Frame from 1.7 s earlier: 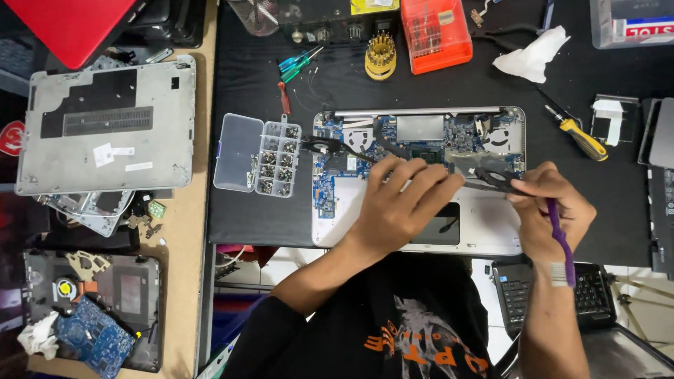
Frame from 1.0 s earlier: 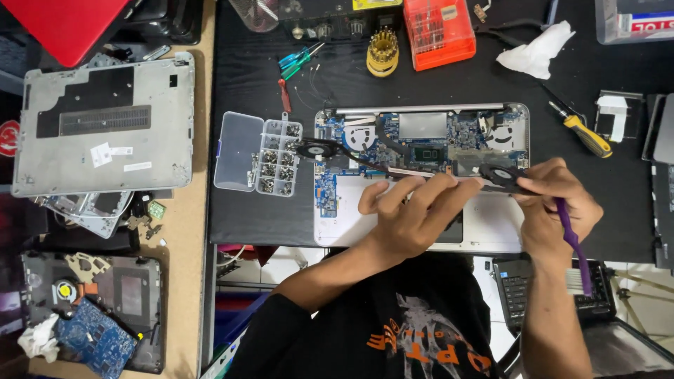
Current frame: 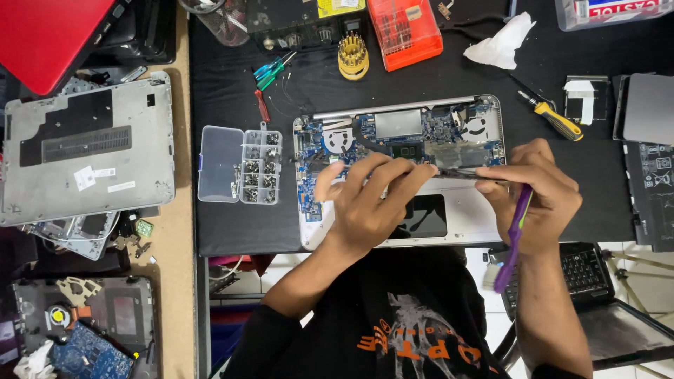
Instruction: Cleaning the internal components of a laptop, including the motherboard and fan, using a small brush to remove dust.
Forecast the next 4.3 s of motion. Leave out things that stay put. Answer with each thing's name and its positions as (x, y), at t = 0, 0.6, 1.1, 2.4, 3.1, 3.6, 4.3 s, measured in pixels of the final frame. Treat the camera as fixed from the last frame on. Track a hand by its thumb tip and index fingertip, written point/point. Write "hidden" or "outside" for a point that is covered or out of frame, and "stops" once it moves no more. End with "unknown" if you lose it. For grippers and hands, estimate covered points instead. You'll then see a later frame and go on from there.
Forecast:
purple toothbrush: (516, 227) (534, 175) (471, 174) (477, 173) (479, 181) (486, 180) (492, 168)
left hand: (402, 159)/(427, 171) (393, 158)/(422, 155) (389, 176)/(421, 165) (387, 170)/(417, 165) (398, 166)/(422, 162) stops
right hand: (477, 188)/(483, 168) (552, 185)/(540, 162) (471, 168)/(490, 170) (476, 165)/(488, 167) (473, 181)/(481, 175) (478, 181)/(489, 173) (490, 161)/(500, 159)

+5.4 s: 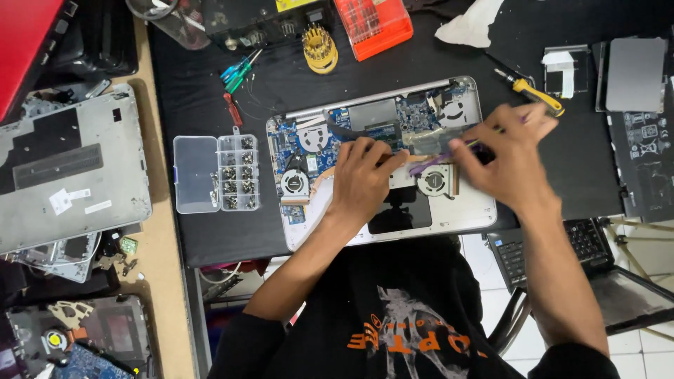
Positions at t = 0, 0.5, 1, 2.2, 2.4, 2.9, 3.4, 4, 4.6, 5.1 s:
purple toothbrush: (458, 152) (483, 160) (467, 190) (484, 143) (478, 150) (471, 150) (475, 128) (495, 170) (503, 199) (505, 202)
left hand: (380, 157)/(403, 155) (384, 155)/(404, 155) (387, 154)/(403, 155) (393, 155)/(405, 155) (396, 155)/(406, 154) (394, 157)/(406, 153) (393, 157)/(406, 156) (393, 156)/(406, 155) (390, 156)/(404, 156) (422, 195)/(439, 192)
right hand: (450, 147)/(463, 141) (477, 151)/(490, 152) (456, 192)/(475, 181) (477, 134)/(488, 130) (466, 154)/(473, 143) (458, 155)/(465, 146) (463, 126)/(472, 111) (488, 156)/(505, 153) (507, 183)/(517, 192) (512, 186)/(521, 198)

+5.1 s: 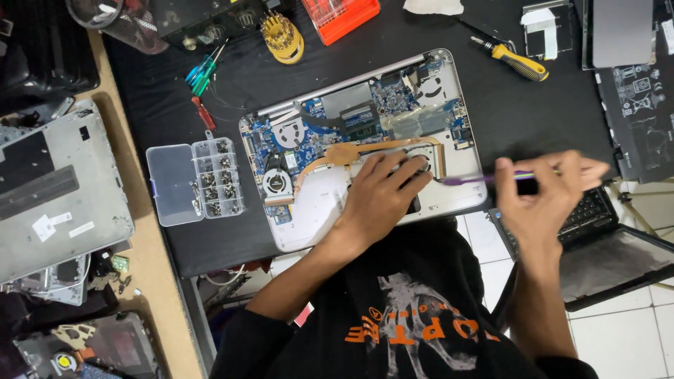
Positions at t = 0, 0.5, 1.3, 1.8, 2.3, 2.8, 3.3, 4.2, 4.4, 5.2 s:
purple toothbrush: (497, 177) (499, 175) (487, 178) (491, 166) (488, 158) (486, 159) (458, 120) (449, 119) (472, 117) (526, 142)
left hand: (410, 179)/(426, 174) (414, 181)/(426, 176) (424, 186)/(428, 176) (422, 190)/(430, 173) (422, 193)/(431, 173) (419, 197)/(430, 173) (416, 201)/(429, 175) (419, 202)/(430, 174) (417, 204)/(430, 174) (429, 177)/(452, 136)
right hand: (503, 159)/(513, 171) (506, 156)/(515, 167) (478, 164)/(495, 171) (490, 146)/(507, 153) (482, 149)/(497, 149) (474, 148)/(491, 151) (448, 104)/(470, 108) (438, 108)/(451, 110) (474, 96)/(491, 105) (533, 144)/(531, 143)

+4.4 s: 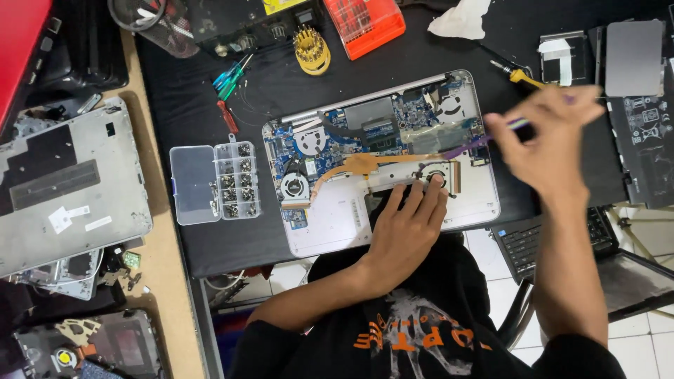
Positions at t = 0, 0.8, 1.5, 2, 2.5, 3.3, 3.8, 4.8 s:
purple toothbrush: (485, 138) (538, 165) (539, 163) (541, 158) (599, 160) (486, 216) (561, 205) (460, 175)
dual-fan heatsink with copper heat pipe: (372, 162) (371, 161) (372, 161) (377, 150) (372, 202) (354, 239) (406, 186) (330, 118)
left hand: (429, 218)/(443, 190) (442, 193)/(467, 155) (444, 193)/(465, 152) (467, 165)/(485, 123) (376, 231)/(370, 193) (372, 288)/(383, 258) (445, 232)/(461, 246) (333, 182)/(336, 182)
right hand: (489, 118)/(504, 128) (545, 167)/(542, 166) (553, 172)/(538, 173) (556, 173)/(545, 162) (637, 163)/(588, 149) (510, 200)/(502, 200) (602, 195)/(552, 184) (481, 166)/(484, 156)

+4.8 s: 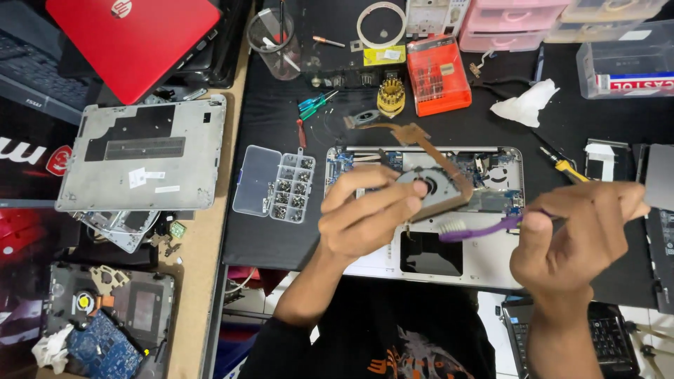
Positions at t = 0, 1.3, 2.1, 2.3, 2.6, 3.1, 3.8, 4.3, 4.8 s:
purple toothbrush: (511, 223) (450, 187) (444, 187) (470, 179) (455, 183) (467, 179) (479, 171) (479, 180) (462, 180)
dual-fan heatsink with copper heat pipe: (427, 146) (393, 139) (396, 133) (390, 133) stops
left hand: (411, 196)/(418, 195) (382, 173)/(400, 178) (380, 172)/(394, 177) (375, 174)/(388, 178) (389, 176)/(400, 177) (378, 171)/(394, 177) (372, 169)/(389, 174) (381, 170)/(396, 176) (388, 171)/(402, 176)
right hand: (534, 217)/(533, 215) (460, 175)/(473, 180) (456, 174)/(466, 184) (488, 165)/(502, 177) (469, 171)/(481, 179) (481, 169)/(486, 178) (498, 158)/(503, 173) (500, 159)/(497, 180) (480, 165)/(487, 177)

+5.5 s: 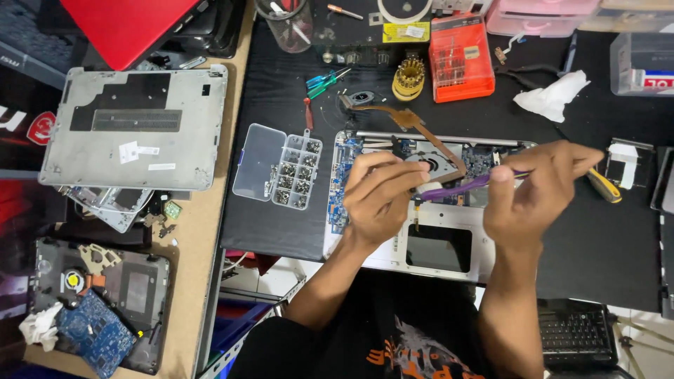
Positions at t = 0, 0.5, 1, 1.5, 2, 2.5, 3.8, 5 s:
purple toothbrush: (480, 182) (505, 175) (505, 175) (503, 178) (508, 184) (570, 215) outside (552, 227)
dual-fan heatsink with copper heat pipe: (416, 124) (418, 125) (419, 126) (419, 129) (427, 131) (324, 146) outside outside
left hand: (410, 167)/(427, 174) (415, 167)/(428, 175) (402, 165)/(423, 173) (417, 170)/(435, 179) (416, 175)/(430, 181) (276, 177)/(274, 180) (552, 181)/(553, 171) (437, 205)/(445, 194)
right hand: (503, 168)/(504, 178) (531, 162)/(530, 172) (531, 162)/(529, 173) (526, 162)/(523, 177) (533, 175)/(527, 183) (572, 172)/(555, 195) outside/(668, 264) (555, 219)/(576, 228)

